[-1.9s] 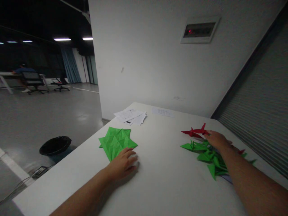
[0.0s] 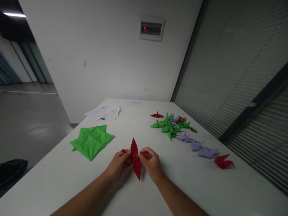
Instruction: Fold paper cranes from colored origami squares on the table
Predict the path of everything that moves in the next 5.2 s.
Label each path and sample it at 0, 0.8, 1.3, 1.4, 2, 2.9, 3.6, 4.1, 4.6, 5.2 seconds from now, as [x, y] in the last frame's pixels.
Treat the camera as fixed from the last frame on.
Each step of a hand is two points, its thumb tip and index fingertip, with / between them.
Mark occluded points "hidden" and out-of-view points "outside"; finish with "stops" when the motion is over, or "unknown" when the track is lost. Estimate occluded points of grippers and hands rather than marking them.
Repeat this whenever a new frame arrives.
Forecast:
red paper crane: [135, 158] [133, 160] [135, 158] [135, 157] [136, 158] [136, 152] [132, 161] [132, 162] stops
left hand: [131, 152]/[133, 155] [131, 154]/[131, 155] [132, 153]/[130, 154] [131, 151]/[129, 155] [131, 154]/[128, 153] [135, 157]/[137, 152] [137, 167]/[135, 153] [137, 163]/[136, 154] stops
right hand: [139, 154]/[140, 154] [138, 155]/[139, 155] [141, 152]/[142, 151] [140, 153]/[141, 152] [141, 151]/[144, 150] [143, 158]/[142, 156] [141, 163]/[138, 166] [136, 161]/[135, 155] [136, 160]/[139, 159] [137, 163]/[133, 164]

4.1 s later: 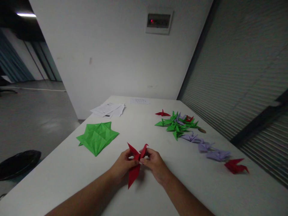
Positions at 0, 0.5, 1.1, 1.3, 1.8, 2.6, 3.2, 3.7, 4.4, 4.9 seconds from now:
red paper crane: [136, 161] [137, 162] [135, 163] [136, 163] [136, 162] [137, 154] [136, 156] [140, 154] [143, 153] [141, 158]
left hand: [141, 162]/[140, 152] [141, 162]/[140, 154] [140, 162]/[139, 154] [140, 160]/[138, 154] [135, 152]/[134, 152] [134, 151]/[134, 151] [134, 151]/[133, 150] [134, 150]/[134, 149] [139, 165]/[139, 155] [141, 161]/[138, 158]
right hand: [140, 159]/[140, 153] [140, 159]/[144, 158] [142, 162]/[137, 163] [143, 163]/[136, 160] [141, 163]/[135, 162] [143, 155]/[143, 154] [143, 159]/[143, 155] [145, 158]/[143, 155] [146, 151]/[148, 153] [143, 152]/[148, 144]

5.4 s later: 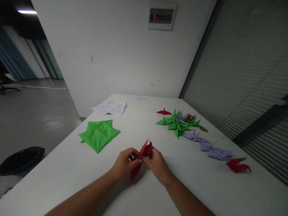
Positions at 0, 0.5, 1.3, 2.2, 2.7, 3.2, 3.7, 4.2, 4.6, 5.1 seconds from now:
left hand: [142, 160]/[139, 158] [138, 152]/[135, 158] [145, 162]/[138, 155] [139, 156]/[137, 150] [139, 157]/[135, 157] [138, 156]/[137, 154] [135, 156]/[133, 155] [136, 157]/[133, 156] [134, 160]/[137, 159] [137, 159]/[133, 159]
right hand: [141, 155]/[142, 150] [140, 158]/[149, 145] [145, 162]/[140, 156] [146, 151]/[146, 153] [147, 154]/[147, 157] [144, 157]/[144, 159] [144, 158]/[143, 161] [143, 158]/[143, 161] [145, 156]/[145, 160] [145, 156]/[145, 159]

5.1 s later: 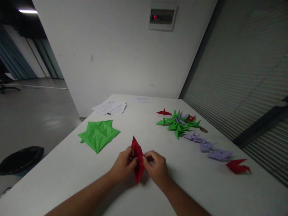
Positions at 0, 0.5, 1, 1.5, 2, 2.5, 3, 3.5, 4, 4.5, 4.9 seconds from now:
red paper crane: [138, 159] [140, 158] [141, 156] [139, 154] stops
left hand: [137, 159]/[133, 159] [137, 155]/[133, 157] [138, 154]/[133, 146] [136, 151]/[134, 151] [135, 152]/[132, 153] [138, 152]/[139, 151] [138, 154]/[137, 150] [138, 153]/[136, 153] [137, 154]/[134, 153] [136, 154]/[137, 155] [136, 158]/[136, 154]
right hand: [145, 156]/[145, 160] [146, 152]/[147, 156] [146, 151]/[147, 155] [146, 152]/[146, 155] [144, 157]/[145, 155] [141, 160]/[141, 154] [144, 157]/[143, 152] [143, 157]/[142, 152] [143, 161]/[143, 160] [144, 161]/[141, 157] [144, 159]/[140, 155]

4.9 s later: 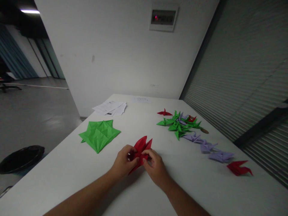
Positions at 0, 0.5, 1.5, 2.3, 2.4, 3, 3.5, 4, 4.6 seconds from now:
red paper crane: [141, 154] [141, 152] [141, 152] [141, 154] [141, 155] [140, 156] [141, 156] [136, 164] [136, 165]
left hand: [137, 158]/[137, 154] [137, 158]/[139, 153] [134, 156]/[138, 153] [137, 153]/[135, 155] [138, 153]/[135, 154] [136, 151]/[134, 154] [137, 153]/[132, 152] [138, 154]/[134, 152] [134, 154]/[132, 153]
right hand: [145, 159]/[141, 155] [144, 159]/[141, 152] [144, 159]/[136, 153] [143, 157]/[142, 148] [142, 159]/[140, 150] [144, 153]/[147, 156] [146, 153]/[148, 145] [140, 163]/[143, 145] [145, 155]/[146, 155]

